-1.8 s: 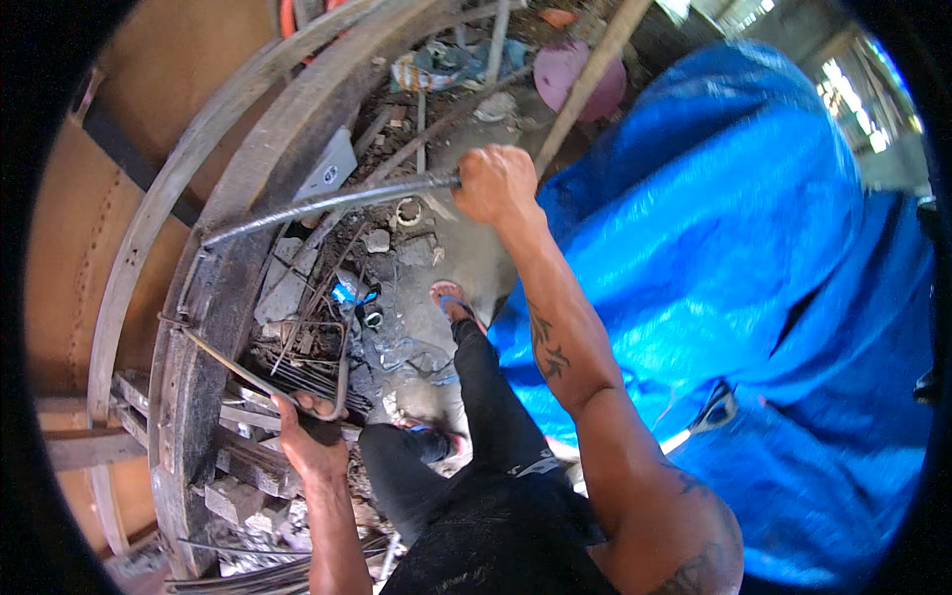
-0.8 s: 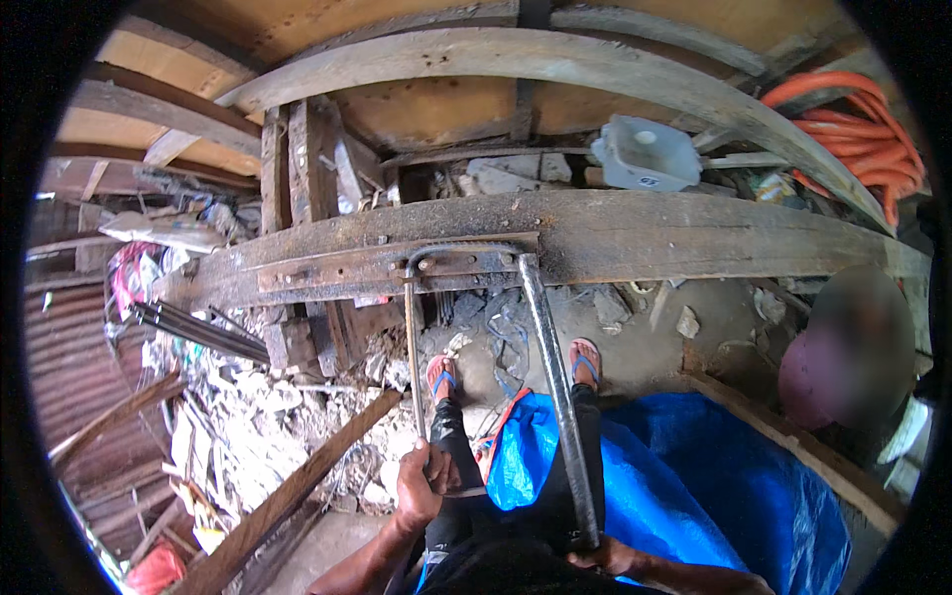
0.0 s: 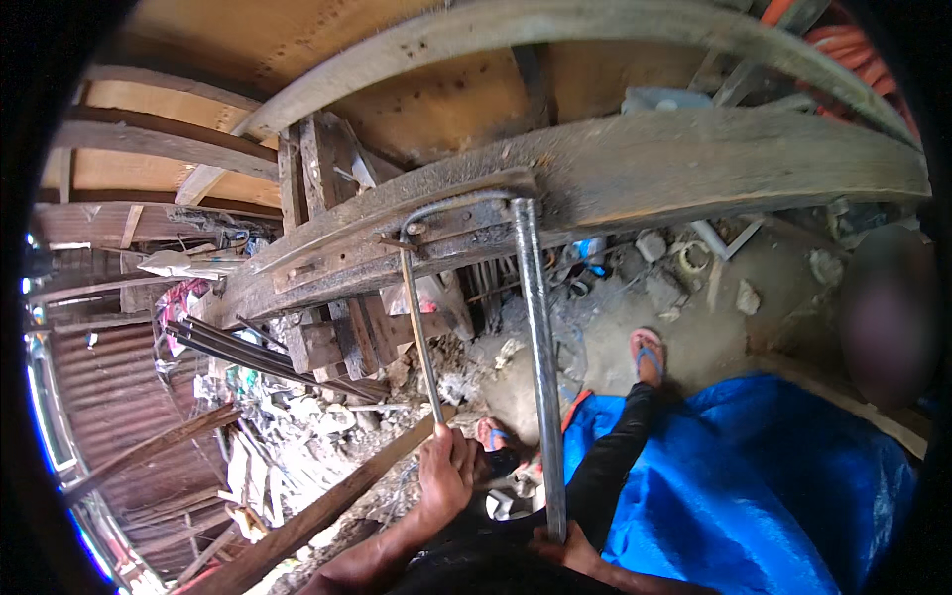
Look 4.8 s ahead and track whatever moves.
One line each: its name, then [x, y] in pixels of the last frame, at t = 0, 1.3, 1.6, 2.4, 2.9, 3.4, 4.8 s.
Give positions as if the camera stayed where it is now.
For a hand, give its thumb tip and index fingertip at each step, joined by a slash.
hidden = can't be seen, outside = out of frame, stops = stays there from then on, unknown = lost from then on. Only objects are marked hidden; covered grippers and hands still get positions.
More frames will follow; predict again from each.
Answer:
bent steel rebar: [421, 342] [437, 337] [425, 331] [457, 327] [450, 342] [439, 341] [459, 334]
long metal pipe lever: [543, 372] [560, 385] [536, 368] [613, 501] [606, 416] [619, 427] [636, 445]
left hand: [433, 424]/[450, 460] [445, 416]/[461, 460] [439, 415]/[459, 452] [466, 383]/[498, 398] [459, 397]/[486, 431] [444, 399]/[454, 447] [457, 386]/[474, 447]
right hand: [529, 546]/[538, 551] [522, 560]/[550, 564] [504, 533]/[520, 536] [592, 580]/[599, 589] [594, 541]/[602, 544] [593, 548]/[603, 569] [604, 560]/[615, 574]

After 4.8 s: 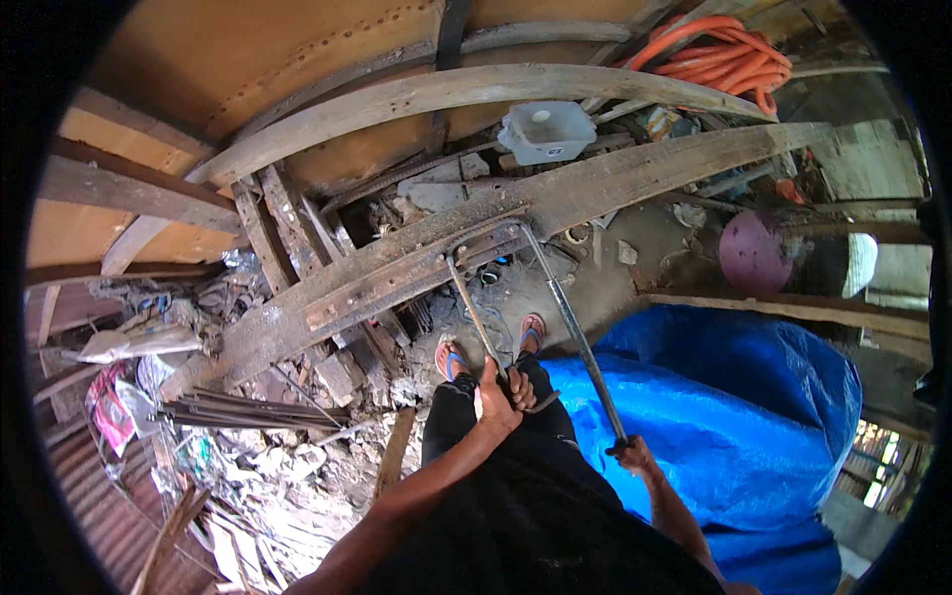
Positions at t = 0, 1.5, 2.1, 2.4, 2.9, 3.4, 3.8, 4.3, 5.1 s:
bent steel rebar: [474, 320] [470, 310] [422, 366] [451, 335] [466, 350] [452, 330] [440, 334] [446, 336] [452, 339]
long metal pipe lever: [591, 367] [592, 377] [558, 271] [537, 194] [561, 189] [608, 179] [595, 181] [602, 184] [607, 189]
left hand: [484, 355]/[510, 390] [462, 309]/[488, 338] [431, 356]/[452, 352] [444, 323]/[463, 315] [452, 345]/[469, 334] [435, 324]/[455, 316] [432, 334]/[451, 317] [436, 334]/[450, 319] [426, 332]/[469, 326]
right hand: [607, 453]/[620, 458] [610, 467]/[619, 470] [661, 308]/[667, 289] [655, 187]/[646, 163] [674, 171]/[663, 148] [696, 177]/[694, 156] [677, 173]/[678, 156] [675, 176]/[679, 160] [676, 170]/[688, 178]

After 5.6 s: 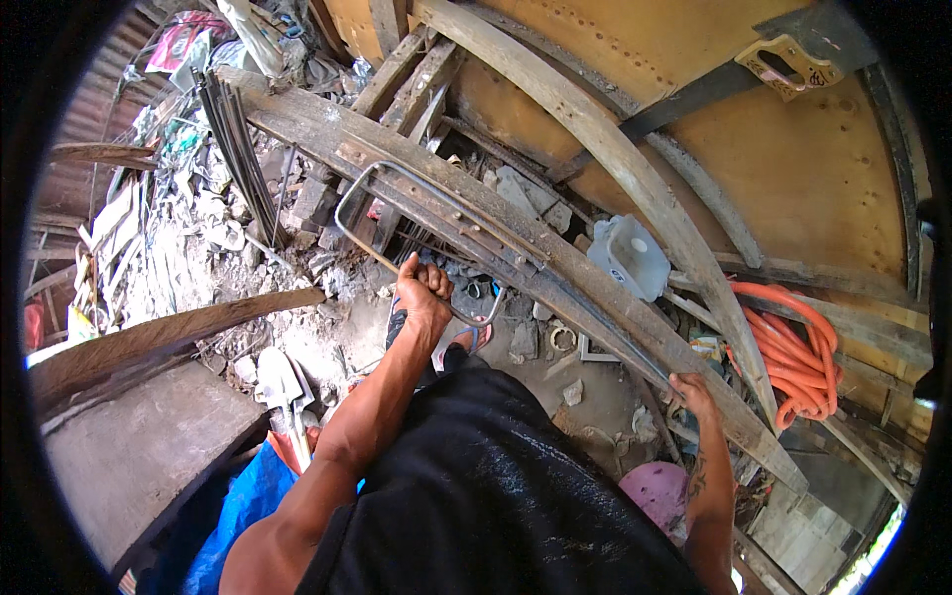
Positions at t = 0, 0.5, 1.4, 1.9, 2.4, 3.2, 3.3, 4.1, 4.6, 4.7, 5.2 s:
long metal pipe lever: [622, 333] [624, 332] [615, 317] [615, 321] [611, 322] [614, 315] [616, 315] [608, 306] [604, 328] [579, 352] [542, 365]
left hand: [411, 252]/[418, 285] [408, 247]/[420, 273] [407, 252]/[418, 277] [405, 249]/[418, 274] [411, 250]/[422, 275] [412, 247]/[422, 272] [411, 246]/[422, 274] [409, 244]/[423, 269] [431, 234]/[428, 261] [438, 233]/[436, 258] [538, 434]/[540, 445]
right hand: [673, 375]/[673, 392] [680, 378]/[682, 394] [670, 362]/[673, 376] [667, 361]/[662, 373] [665, 364]/[664, 378] [665, 359]/[664, 371] [667, 356]/[665, 367] [667, 356]/[673, 361] [637, 411]/[634, 420] [588, 443]/[583, 453] [543, 464]/[540, 465]

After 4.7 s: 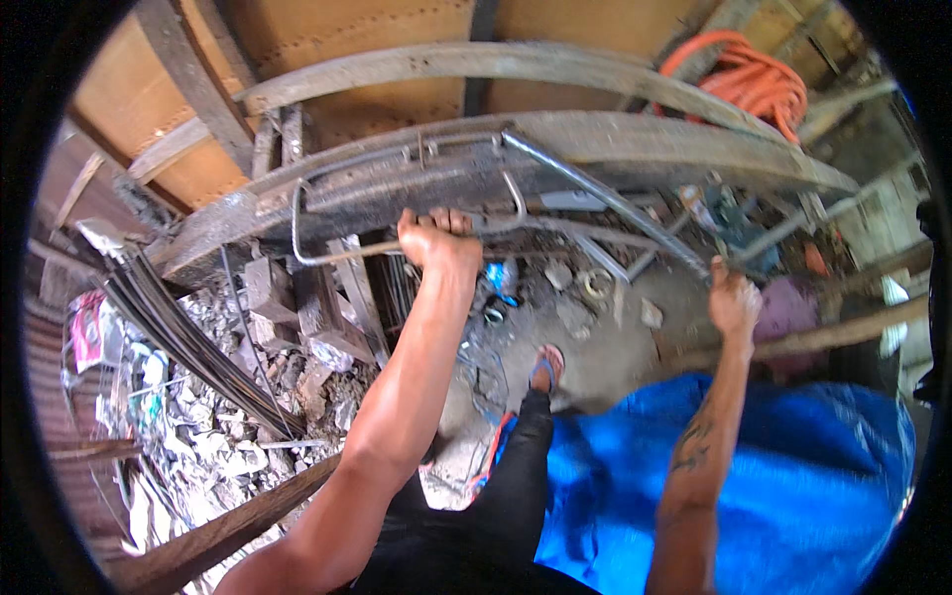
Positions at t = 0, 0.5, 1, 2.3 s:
long metal pipe lever: [622, 204] [609, 226] [588, 278] [484, 307]
left hand: [406, 211]/[424, 231] [679, 275]/[692, 284] [649, 341]/[635, 358] [513, 422]/[488, 431]
right hand: [718, 253]/[722, 280] [714, 300]/[709, 321] [635, 438]/[652, 445] [446, 499]/[457, 495]

